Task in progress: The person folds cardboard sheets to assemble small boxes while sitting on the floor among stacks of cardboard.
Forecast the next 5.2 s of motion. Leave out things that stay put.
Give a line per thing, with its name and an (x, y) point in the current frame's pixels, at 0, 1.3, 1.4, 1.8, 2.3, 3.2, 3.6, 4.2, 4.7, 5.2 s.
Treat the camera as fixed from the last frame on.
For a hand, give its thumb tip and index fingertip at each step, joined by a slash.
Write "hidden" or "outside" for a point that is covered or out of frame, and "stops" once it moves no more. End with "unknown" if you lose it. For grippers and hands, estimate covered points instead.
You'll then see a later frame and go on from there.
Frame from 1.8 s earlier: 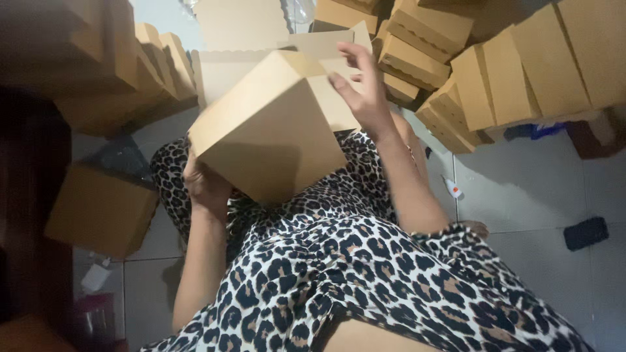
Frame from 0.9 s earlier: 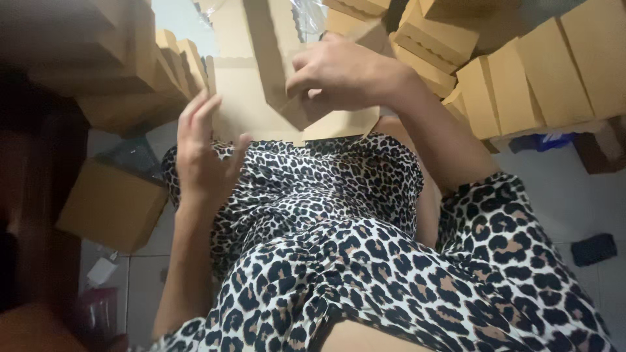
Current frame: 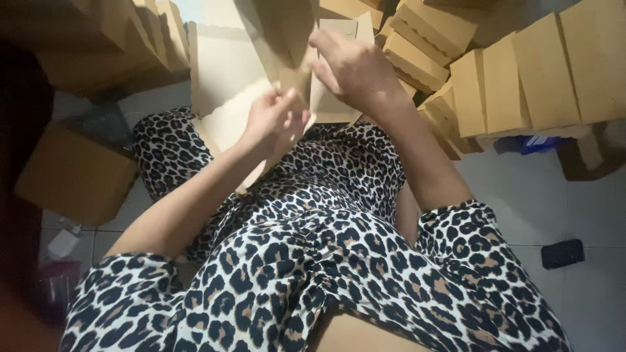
brown cardboard box with scalloped lid: (274, 83) (276, 102) (277, 102) (277, 102) (276, 91) (273, 91) (272, 87) (274, 81) stops
left hand: (293, 92)/(297, 98) (300, 101)/(304, 101) (301, 104)/(305, 103) (301, 104)/(304, 102) (300, 98)/(303, 94) (299, 99)/(299, 92) (299, 97)/(302, 89) (302, 91)/(304, 86) stops
right hand: (313, 65)/(316, 44) (288, 89)/(301, 64) (287, 92)/(301, 71) (299, 91)/(307, 90) (307, 87)/(312, 80) (308, 88)/(307, 76) (312, 85)/(309, 72) (315, 83)/(313, 67) (311, 81)/(314, 75) (308, 84)/(310, 80)

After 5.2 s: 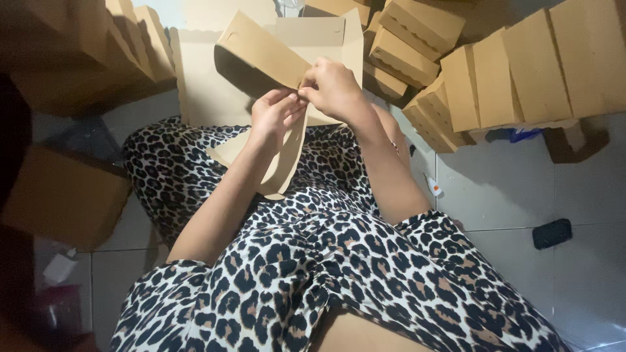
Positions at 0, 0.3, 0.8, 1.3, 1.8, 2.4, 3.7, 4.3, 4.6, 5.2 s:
brown cardboard box with scalloped lid: (266, 88) (264, 86) (258, 71) (248, 73) (251, 75) (253, 70) (233, 78) stops
left hand: (294, 95)/(298, 90) (294, 94)/(295, 92) (236, 41)/(245, 43) (253, 84)/(261, 69) (276, 157)/(275, 129) (268, 136)/(270, 128) (272, 128)/(264, 121) (273, 128)/(265, 119) (272, 127)/(267, 118) (264, 123)/(268, 116)
right hand: (304, 90)/(307, 86) (301, 92)/(303, 89) (292, 129)/(285, 74) (280, 127)/(273, 90) (274, 123)/(287, 86) (279, 108)/(284, 86) (272, 126)/(282, 128) (277, 127)/(282, 128) stops

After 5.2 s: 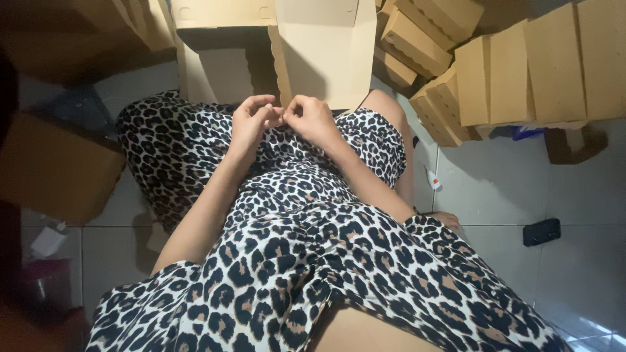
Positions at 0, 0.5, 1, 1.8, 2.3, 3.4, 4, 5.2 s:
brown cardboard box with scalloped lid: (243, 55) (237, 40) (277, 31) (288, 59) (288, 58) (283, 53) (279, 46) (305, 55)
left hand: (270, 105)/(274, 98) (281, 88)/(282, 91) outside (284, 69)/(277, 58) (279, 72)/(276, 62) (287, 72)/(286, 65) (296, 79)/(293, 73) (258, 48)/(259, 20)
right hand: (285, 114)/(293, 114) (280, 133)/(298, 94) (332, 50)/(339, 22) (297, 81)/(303, 70) (293, 87)/(294, 80) (301, 75)/(302, 70) (297, 79)/(305, 74) (317, 82)/(320, 92)

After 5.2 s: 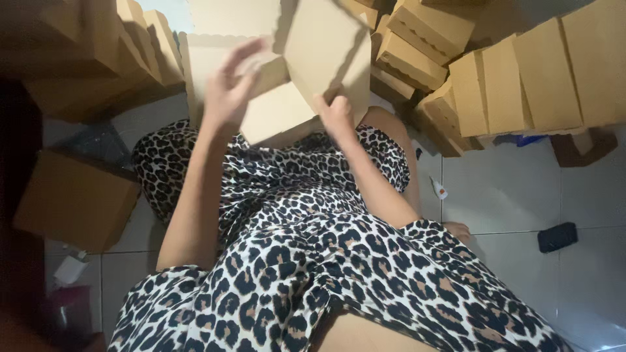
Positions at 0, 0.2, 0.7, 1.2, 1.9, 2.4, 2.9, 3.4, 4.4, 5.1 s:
brown cardboard box with scalloped lid: (303, 73) (304, 64) (284, 77) (263, 77) (267, 86) (253, 99) (273, 98) (269, 121) (263, 116) (242, 111)
left hand: (257, 71)/(257, 46) (222, 73)/(191, 48) (198, 80)/(218, 63) (197, 84)/(199, 64) (239, 114)/(207, 65) (219, 67)/(206, 58) (280, 110)/(249, 63) (269, 98)/(248, 82) (267, 102)/(236, 81) (230, 84)/(213, 76)
right hand: (316, 97)/(320, 106) (340, 90)/(342, 91) (321, 105)/(320, 110) (326, 112)/(321, 115) (321, 113)/(325, 90) (316, 136)/(289, 97) (292, 147)/(294, 115) (296, 134)/(299, 79) (271, 142)/(274, 83) (265, 127)/(259, 103)

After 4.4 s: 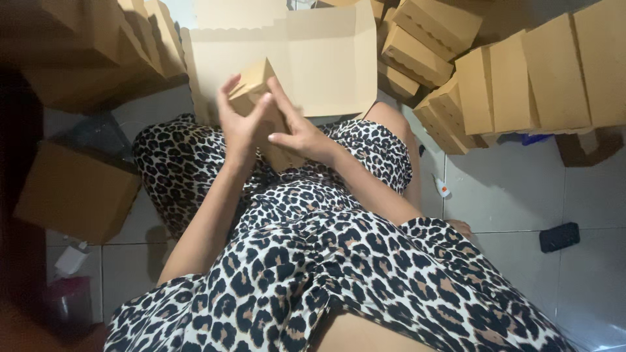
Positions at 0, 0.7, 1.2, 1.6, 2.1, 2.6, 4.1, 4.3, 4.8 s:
brown cardboard box with scalloped lid: (264, 112) (243, 107) (255, 106) (244, 117) (246, 104) (283, 77) (423, 32) stops
die-cut cardboard box sheet: (284, 66) (284, 66) (284, 66) (284, 66) (284, 66) (284, 66) (288, 22) (290, 14) (267, 42)
left hand: (267, 98)/(237, 76) (231, 80)/(213, 71) (237, 90)/(222, 79) (183, 109)/(185, 87) (165, 99)/(184, 92) (253, 110)/(221, 82) (310, 55)/(306, 32) (314, 66)/(311, 47) (293, 69)/(299, 60)
right hand: (271, 139)/(275, 78) (265, 124)/(259, 99) (272, 129)/(268, 103) (269, 94)/(283, 53) (301, 125)/(298, 97) (327, 103)/(333, 84) (369, 63)/(393, 37) (371, 54)/(376, 41) (301, 83)/(302, 70)

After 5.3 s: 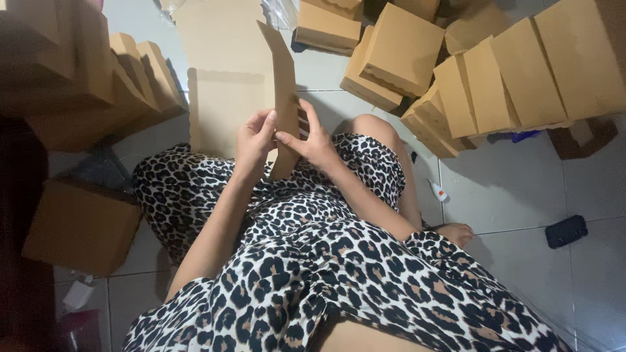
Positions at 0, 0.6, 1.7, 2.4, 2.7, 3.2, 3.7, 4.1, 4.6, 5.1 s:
die-cut cardboard box sheet: (262, 110) (234, 106) (211, 84) (254, 61) (242, 56) (261, 72) (263, 82) (265, 84) (262, 88) (258, 94)
die-cut cardboard box sheet: hidden (293, 99) (292, 78) (270, 125) stops
left hand: (271, 115)/(280, 112) (216, 111)/(225, 111) (175, 31)/(175, 18) (180, 19)/outside (253, 77)/outside (237, 63)/(234, 48) (271, 107)/(264, 94) (270, 114)/(265, 106) (272, 116)/(269, 110) (270, 123)/(270, 116)
right hand: (281, 135)/(298, 99) (325, 110)/(319, 94) (366, 87)/(374, 56) (266, 121)/(290, 60) (275, 90)/(274, 51) (308, 84)/(304, 78) (283, 113)/(289, 102) (283, 114)/(285, 109) (281, 114)/(285, 108) (281, 118)/(283, 113)

